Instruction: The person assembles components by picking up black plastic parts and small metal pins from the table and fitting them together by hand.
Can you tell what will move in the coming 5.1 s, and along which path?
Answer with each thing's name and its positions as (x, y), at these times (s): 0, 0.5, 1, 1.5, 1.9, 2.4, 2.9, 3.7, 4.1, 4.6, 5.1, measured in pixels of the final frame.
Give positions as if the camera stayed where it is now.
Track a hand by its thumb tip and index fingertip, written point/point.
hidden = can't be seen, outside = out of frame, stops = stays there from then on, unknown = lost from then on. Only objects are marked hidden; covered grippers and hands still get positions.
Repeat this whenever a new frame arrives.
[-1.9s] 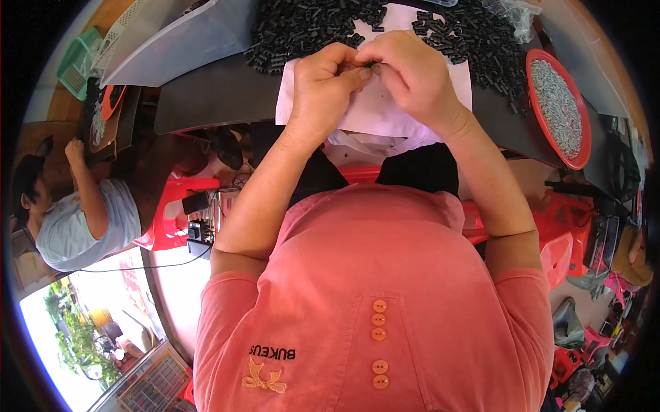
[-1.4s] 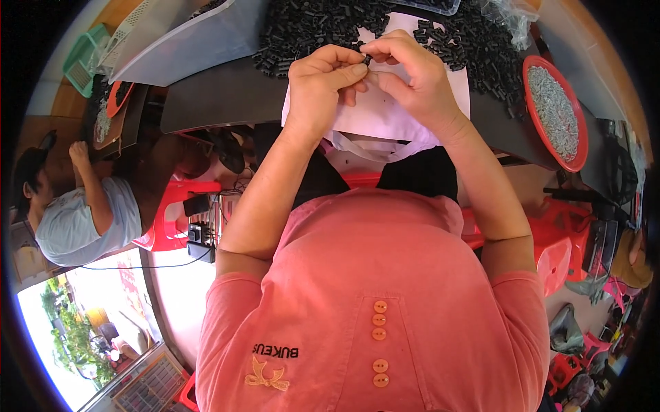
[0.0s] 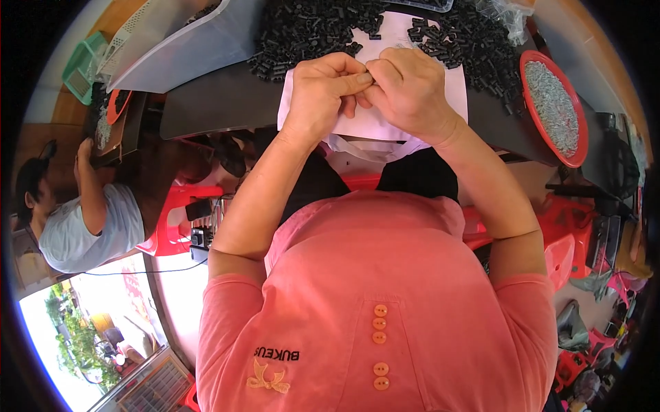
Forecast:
left hand: (367, 73)/(368, 79) outside (382, 40)/(387, 34) (381, 54)/(385, 49) (379, 56)/(383, 51) (381, 57)/(391, 51) (389, 61)/(390, 47) (382, 60)/(383, 40) (383, 61)/(385, 42) (379, 63)/(381, 50) (387, 59)/(384, 53)
right hand: (368, 86)/(378, 76) (396, 52)/(406, 34) (442, 61)/(443, 55) (437, 65)/(439, 62) (433, 66)/(435, 62) (433, 66)/(434, 63) (421, 54)/(425, 52) (391, 55)/(393, 63) (389, 55)/(394, 64) (400, 50)/(396, 54) (398, 52)/(395, 58)

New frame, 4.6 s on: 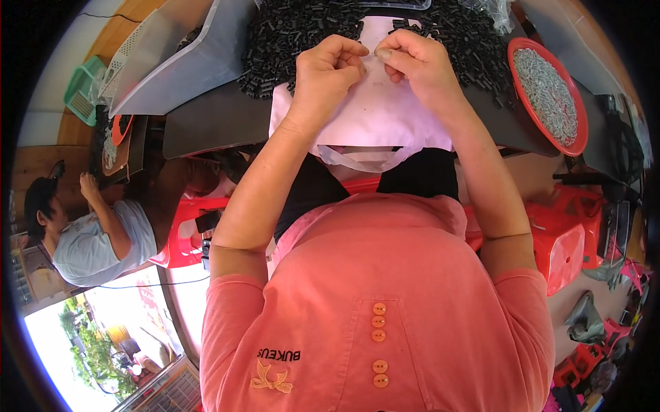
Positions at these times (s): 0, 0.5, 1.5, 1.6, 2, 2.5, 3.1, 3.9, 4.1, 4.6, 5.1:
small black plastic part: hidden hidden hidden hidden hidden hidden hidden (359, 42) (366, 58) (364, 70) (362, 73)
small metal pin: (372, 54) (374, 58) (370, 57) (371, 57) (376, 54) (369, 55) (379, 45) (386, 43) (374, 56) (368, 67) (367, 73)
left hand: (363, 69)/(364, 55) (370, 64)/(367, 58) (365, 58)/(364, 62) (365, 59)/(364, 63) (358, 54)/(360, 61) (362, 56)/(365, 61) (336, 41)/(336, 38) (357, 46)/(357, 40) (364, 60)/(363, 53) (365, 78)/(364, 69) (363, 80)/(363, 73)
right hand: (383, 53)/(379, 58) (381, 55)/(379, 62) (384, 55)/(382, 57) (384, 56)/(383, 58) (385, 56)/(386, 53) (383, 58)/(372, 49) (391, 48)/(385, 46) (395, 48)/(391, 46) (383, 58)/(381, 57) (380, 69)/(377, 64) (378, 71)/(377, 67)

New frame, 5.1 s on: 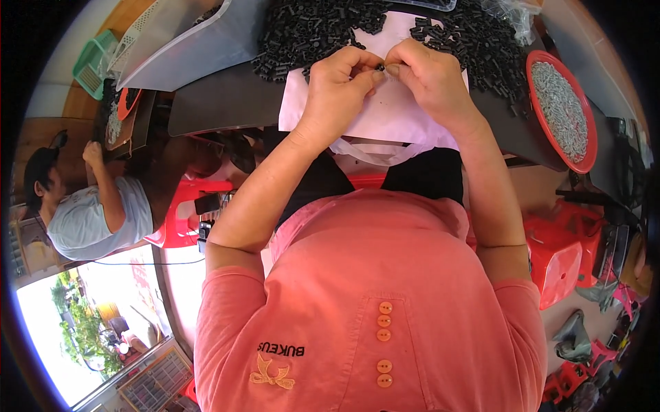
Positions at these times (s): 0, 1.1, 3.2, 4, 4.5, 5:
small black plastic part: (379, 67) (377, 69) (368, 59) (373, 63) (366, 59) (369, 58)
left hand: (380, 74)/(381, 66) (375, 71)/(378, 67) (365, 67)/(367, 58) (371, 68)/(371, 61) (365, 64)/(365, 58) (366, 63)/(367, 57)
right hand: (395, 67)/(395, 62) (392, 70)/(386, 64) (378, 52)/(366, 48) (378, 54)/(367, 47) (370, 52)/(362, 43) (377, 51)/(375, 49)

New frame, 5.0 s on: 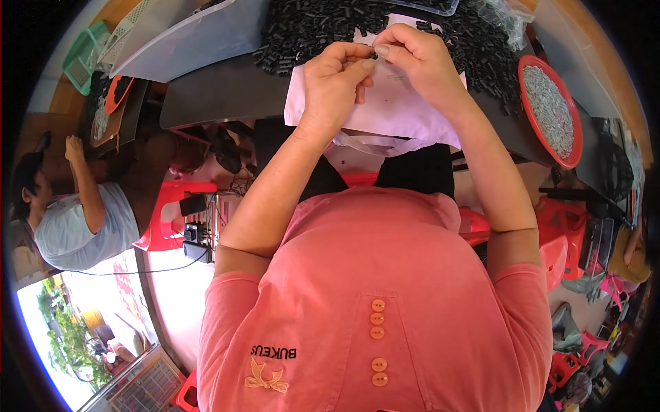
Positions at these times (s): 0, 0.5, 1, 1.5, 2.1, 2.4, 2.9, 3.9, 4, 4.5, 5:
small black plastic part: (373, 56) (368, 59) (372, 55) (371, 60) (364, 43) hidden hidden hidden hidden hidden hidden
small metal pin: hidden hidden hidden hidden hidden hidden hidden (397, 61) (402, 48) (407, 50) (408, 49)
left hand: (371, 60)/(371, 55) (368, 63)/(369, 61) (368, 60)/(372, 57) (371, 64)/(374, 68) (357, 41)/(363, 44) outside (379, 65)/(383, 54) (390, 61)/(391, 71) (376, 45)/(375, 47) (348, 33)/(360, 32) (355, 28)/(365, 25)
right hand: (382, 49)/(380, 47) (378, 58)/(376, 50) (373, 68)/(373, 46) (370, 72)/(380, 65) (380, 57)/(384, 33) (430, 51)/(435, 41) (432, 74)/(432, 65) (409, 67)/(401, 58) (411, 60)/(406, 52) (414, 57)/(414, 51) (415, 56)/(414, 50)

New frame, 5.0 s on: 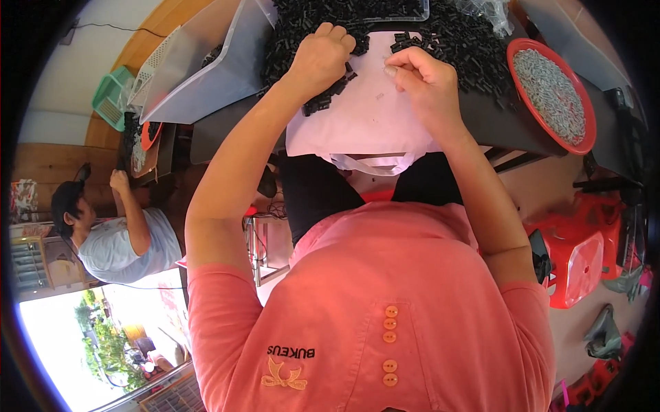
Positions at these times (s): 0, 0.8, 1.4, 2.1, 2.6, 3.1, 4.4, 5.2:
small black plastic part: hidden (368, 88) (355, 90) (349, 86) (353, 86) (355, 89) (353, 87) (360, 89)
small metal pin: (385, 66) (370, 84) hidden hidden hidden hidden hidden hidden
left hand: (342, 55)/(349, 50) (368, 94)/(371, 90) (355, 95)/(358, 91) (348, 90)/(351, 86) (355, 92)/(354, 88) (357, 94)/(356, 90) (351, 91)/(353, 88) (356, 93)/(362, 94)
right hand: (393, 72)/(391, 66) (385, 86)/(376, 79) (373, 69)/(364, 66) (366, 75)/(366, 72) (361, 82)/(354, 79) (368, 82)/(351, 77) (370, 97)/(356, 78) (363, 96)/(364, 87)

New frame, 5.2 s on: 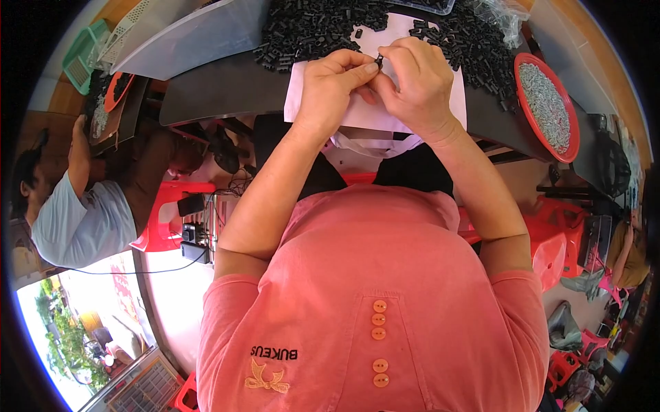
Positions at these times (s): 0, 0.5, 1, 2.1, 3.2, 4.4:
left hand: (373, 66)/(377, 68) (374, 68)/(375, 72) (376, 75)/(375, 80) outside (414, 57)/(405, 55) (381, 53)/(385, 55)
right hand: (381, 70)/(387, 60) (375, 74)/(384, 68) (374, 84)/(388, 79) (420, 57)/(425, 58) (420, 70)/(418, 64) (421, 68)/(416, 61)

